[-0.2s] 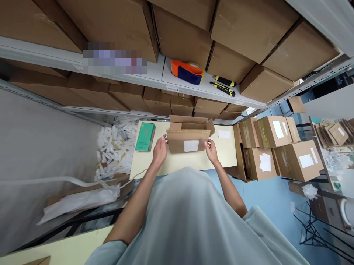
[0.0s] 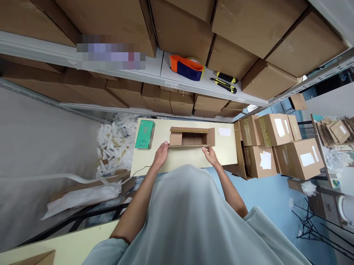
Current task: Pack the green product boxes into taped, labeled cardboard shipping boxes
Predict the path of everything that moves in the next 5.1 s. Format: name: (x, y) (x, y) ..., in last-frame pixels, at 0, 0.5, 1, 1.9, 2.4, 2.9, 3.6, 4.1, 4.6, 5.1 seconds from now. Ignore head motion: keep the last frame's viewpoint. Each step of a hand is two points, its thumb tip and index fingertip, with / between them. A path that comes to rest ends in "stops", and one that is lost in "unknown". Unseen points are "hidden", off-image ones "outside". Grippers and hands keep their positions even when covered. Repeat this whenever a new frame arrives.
small brown cardboard shipping box: (191, 138) (192, 137) (184, 136) (183, 140) (184, 147) (147, 199) outside outside outside outside
left hand: (165, 139)/(169, 140) (185, 142)/(189, 138) (177, 149)/(174, 139) (164, 143)/(157, 132) (165, 159)/(155, 150) (133, 232)/(109, 235) outside outside outside outside
right hand: (203, 145)/(204, 145) (199, 138)/(196, 135) (196, 134)/(195, 124) (201, 144)/(207, 136) (203, 146)/(208, 135) (167, 175)/(164, 161) outside outside outside outside

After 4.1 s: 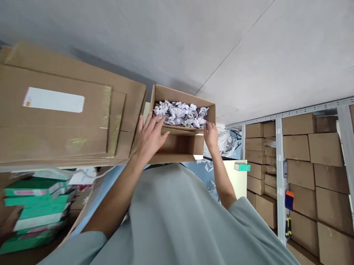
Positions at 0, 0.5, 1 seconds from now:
crumpled white paper ball: hidden (204, 111) (191, 142)
left hand: (168, 132)/(166, 118) (169, 130)/(173, 122) (168, 129)/(172, 122)
right hand: (206, 128)/(205, 122) (205, 120)/(203, 117) (191, 145)/(191, 139)

